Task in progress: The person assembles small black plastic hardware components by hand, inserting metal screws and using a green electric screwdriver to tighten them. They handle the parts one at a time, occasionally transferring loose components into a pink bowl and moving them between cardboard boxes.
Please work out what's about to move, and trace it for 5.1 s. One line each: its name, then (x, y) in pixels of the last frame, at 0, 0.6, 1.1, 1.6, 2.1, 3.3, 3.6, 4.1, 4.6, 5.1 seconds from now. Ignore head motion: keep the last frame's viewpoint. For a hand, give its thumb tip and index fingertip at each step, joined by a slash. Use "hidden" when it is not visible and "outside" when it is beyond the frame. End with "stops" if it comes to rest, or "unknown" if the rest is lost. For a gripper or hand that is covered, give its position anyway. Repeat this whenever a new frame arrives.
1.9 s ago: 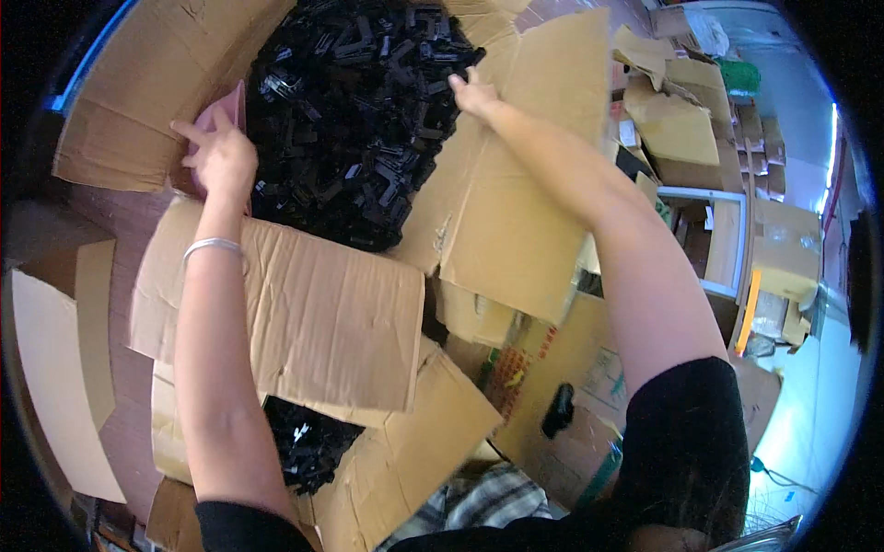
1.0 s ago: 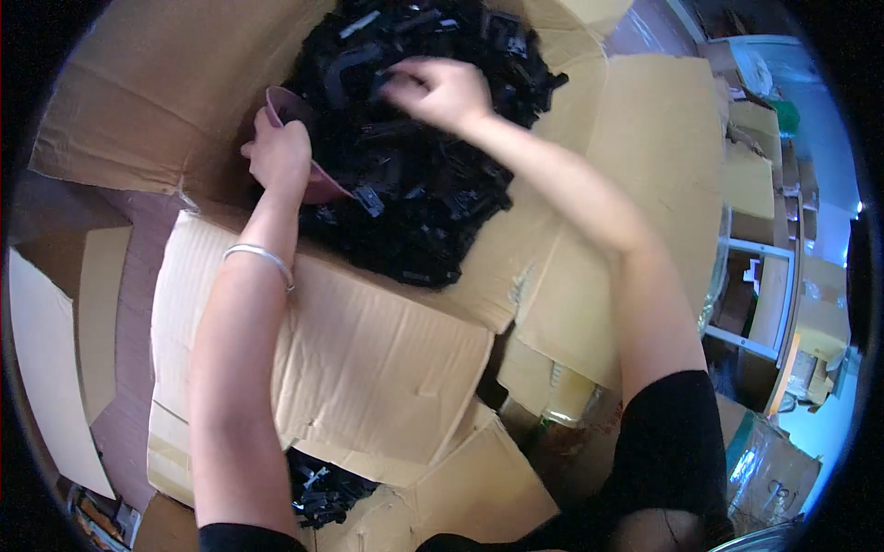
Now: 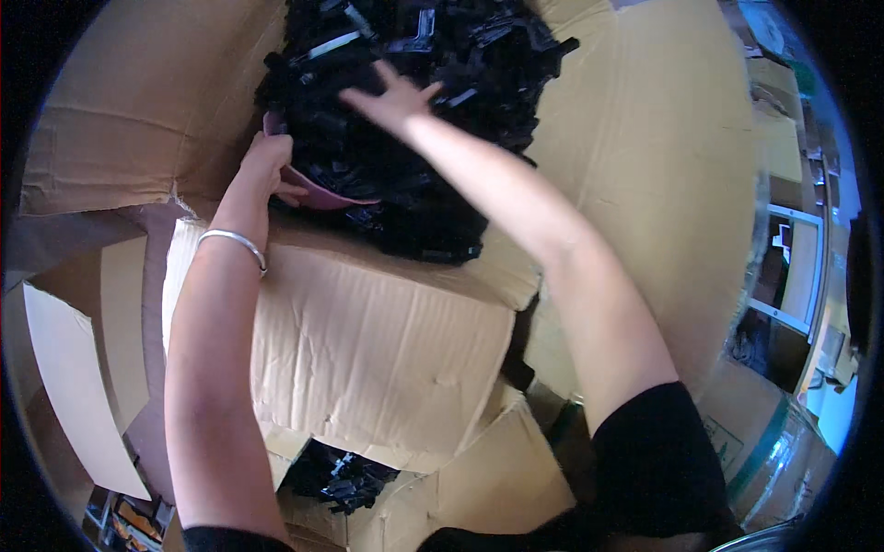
pink plastic bowl: (320, 163) (316, 104) hidden hidden hidden (721, 516) (716, 526) (713, 510) (708, 494) (700, 524)
bunch of black plastic parts: (338, 145) (316, 109) hidden hidden hidden outside stops
left hand: (286, 154)/(276, 137) (288, 161)/(296, 146) unknown
right hand: (340, 102)/(378, 65) (272, 141)/(303, 60) unknown

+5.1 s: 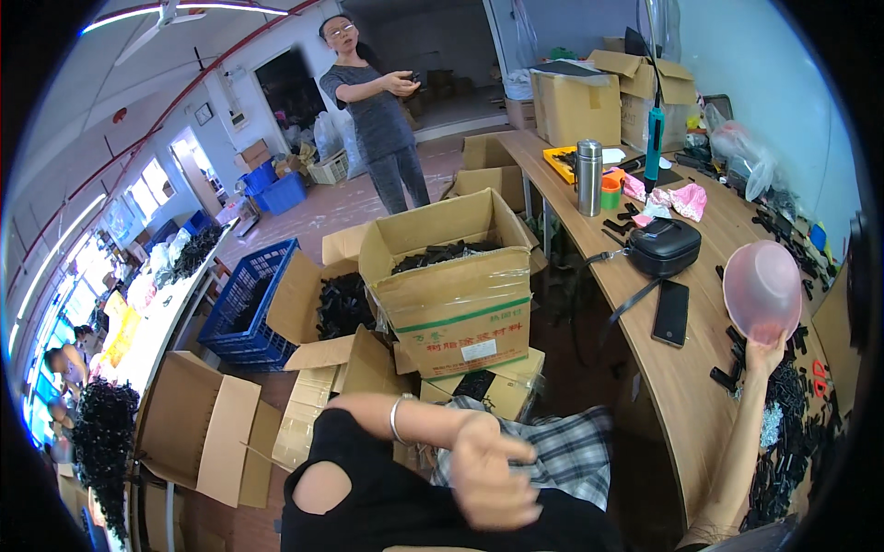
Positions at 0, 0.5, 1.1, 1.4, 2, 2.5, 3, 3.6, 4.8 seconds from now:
pink plastic bowl: (762, 290) (749, 367) (735, 369) (732, 370) (729, 371) (724, 372) (733, 370) (730, 368) (728, 357)
left hand: (525, 489)/(528, 502) (485, 471)/(495, 463) (479, 465)/(487, 460) (481, 468)/(488, 463) (482, 468)/(490, 464) (481, 469)/(489, 464) (481, 468)/(489, 463) (487, 470)/(496, 463) (497, 442)/(491, 437)
right hand: (784, 328)/(778, 317) (755, 349)/(751, 338) (750, 345)/(746, 351) (749, 343)/(744, 346) (750, 339)/(745, 342) (747, 342)/(742, 346) (748, 344)/(742, 349) (757, 339)/(747, 339) (760, 325)/(746, 316)

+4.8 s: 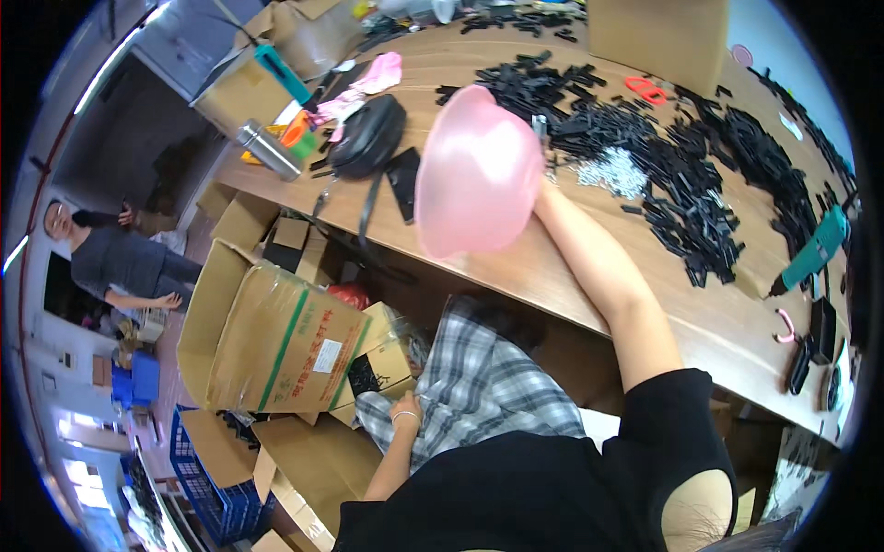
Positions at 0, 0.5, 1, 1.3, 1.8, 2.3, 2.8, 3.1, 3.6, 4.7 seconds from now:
pink plastic bowl: (477, 172) (433, 189) (388, 253) (651, 105) (762, 168) (789, 200) (772, 197) stops
black L-shaped plastic part: (541, 156) (541, 156) (541, 156) (541, 156) (541, 156) (541, 156) (541, 156) (496, 177) (586, 229) (629, 218)
left hand: (417, 395)/(411, 395) (418, 391)/(410, 394) (427, 396)/(421, 401) (446, 397)/(441, 395) (491, 392)/(481, 395) (475, 400)/(472, 399) (499, 238)/(496, 219) (488, 188)/(475, 166) (566, 234)/(573, 214) (615, 215)/(618, 211)
right hand: (512, 106)/(488, 113) (468, 113)/(438, 122) (439, 130)/(421, 161) (729, 119)/(717, 111) (753, 198)/(749, 180) (741, 201)/(744, 176) (643, 290)/(631, 275) (632, 283)/(624, 269) (638, 253)/(631, 221) (630, 100)/(632, 92)

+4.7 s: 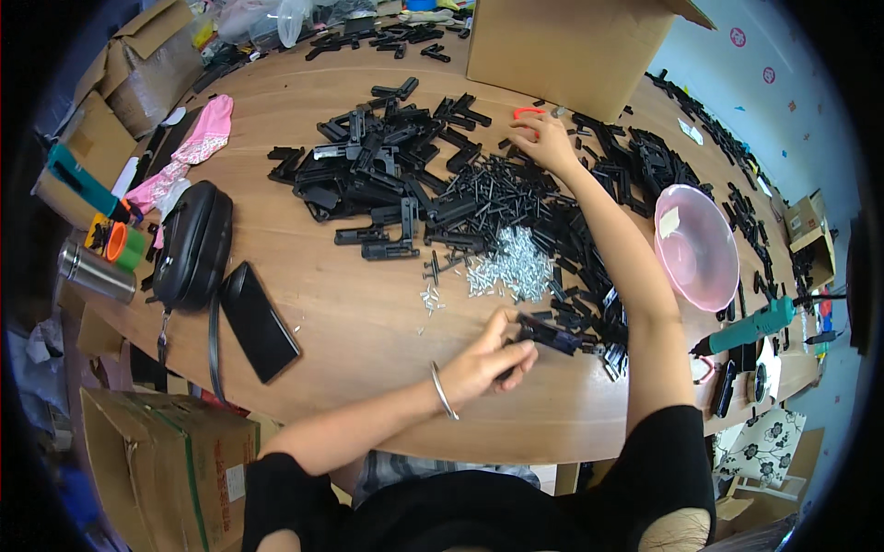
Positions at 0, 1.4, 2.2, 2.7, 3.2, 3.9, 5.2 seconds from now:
pink plastic bowl: (696, 248) (696, 248) (696, 248) (703, 227) (702, 201) (615, 211) (341, 455)
black L-shaped plastic part: (544, 335) (541, 326) (551, 364) (538, 360) (525, 351) hidden hidden
cardboard box with green stripe and red lettering: (173, 469) (173, 469) (173, 469) (173, 469) (173, 469) (173, 469) (168, 492)
left hand: (530, 343)/(528, 326) (532, 337)/(530, 320) (539, 373)/(538, 358) (528, 365)/(524, 339) (518, 354)/(514, 338) (474, 374)/(466, 271) (186, 538)/(166, 540)
right hand: (513, 138)/(514, 127) (437, 164)/(437, 125) (613, 267)/(613, 242) (682, 260)/(687, 237) (702, 241)/(698, 233) (672, 289)/(667, 288) (386, 450)/(374, 437)

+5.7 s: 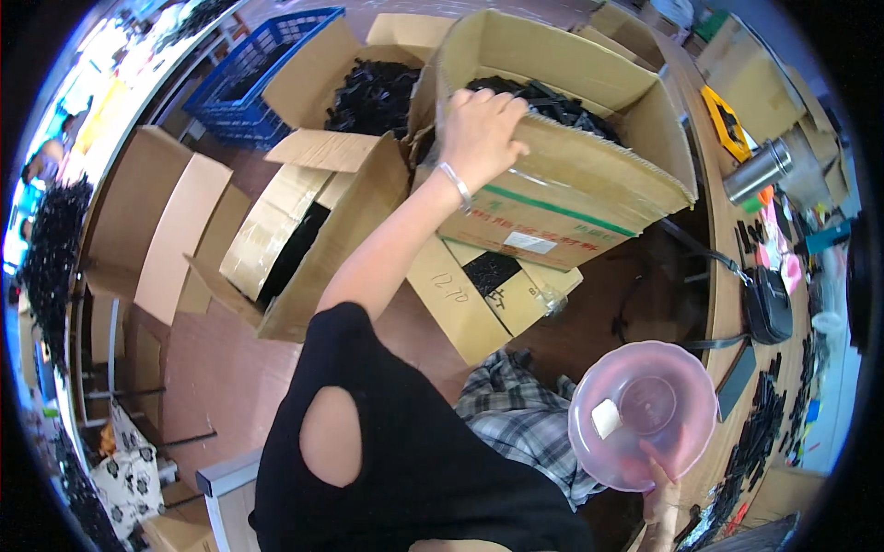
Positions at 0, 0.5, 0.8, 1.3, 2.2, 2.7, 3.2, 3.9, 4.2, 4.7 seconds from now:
pink plastic bowl: (642, 415) (645, 427) (666, 437) (734, 433) (618, 127) (627, 144) (671, 127) (665, 122) (655, 121) (636, 115)
cardboard box with green stripe and red lettering: (552, 145) (550, 166) (550, 166) (562, 167) (552, 154) (540, 157) (579, 146) (575, 151) (574, 150) (560, 130)
left hand: (523, 149)/(517, 113) (428, 236)/(413, 204) (425, 179)/(399, 133) (480, 134)/(477, 81) (468, 214)/(410, 175) (473, 240)/(432, 230) (473, 57)/(456, 65) (524, 16)/(521, 22) (518, 20)/(511, 26) (476, 28)/(472, 35)
right hand: (653, 460)/(654, 444) (658, 466)/(654, 452) (679, 475)/(679, 455) (727, 469)/(715, 445) (663, 141)/(674, 148) (677, 163)/(686, 173) (690, 167)/(695, 177) (687, 157)/(694, 166) (678, 152)/(688, 160) (670, 136)/(675, 144)

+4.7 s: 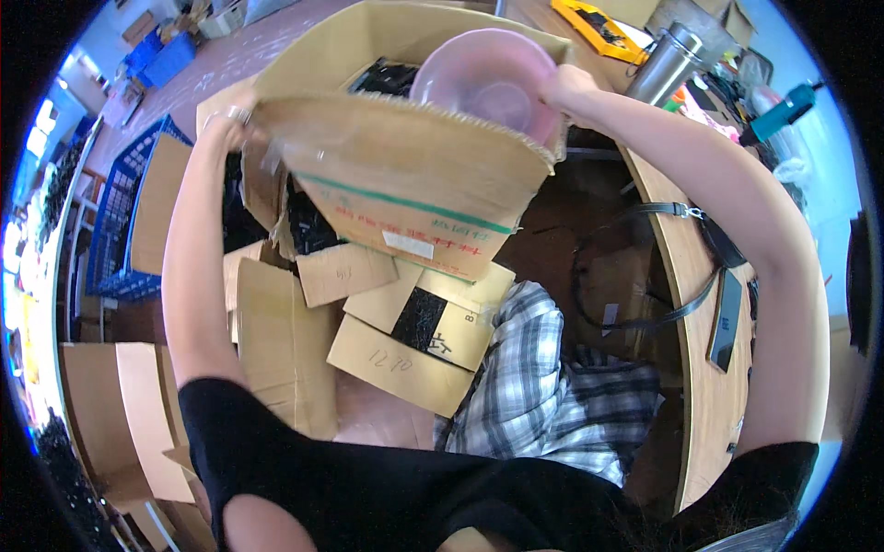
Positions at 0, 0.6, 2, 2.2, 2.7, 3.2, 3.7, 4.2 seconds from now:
pink plastic bowl: (486, 86) (338, 18) (504, 44) (502, 50) (513, 43) (497, 93) (454, 27) (363, 100)
cardboard box with green stripe and red lettering: (407, 152) (353, 130) (384, 117) (379, 119) (384, 106) (380, 96) (373, 105) (344, 183)
left hand: (265, 92)/(268, 99) (202, 144)/(213, 140) (359, 148)/(295, 141) (351, 146)/(291, 139) (354, 151)/(293, 142) (356, 149)/(293, 140) (354, 155)/(289, 148) (305, 208)/(299, 201)
right hand: (539, 88)/(549, 92) outside (488, 58)/(475, 54) (490, 64)/(478, 62) (522, 73)/(510, 70) (507, 137)/(504, 122) (492, 28)/(471, 27) (416, 50)/(402, 58)

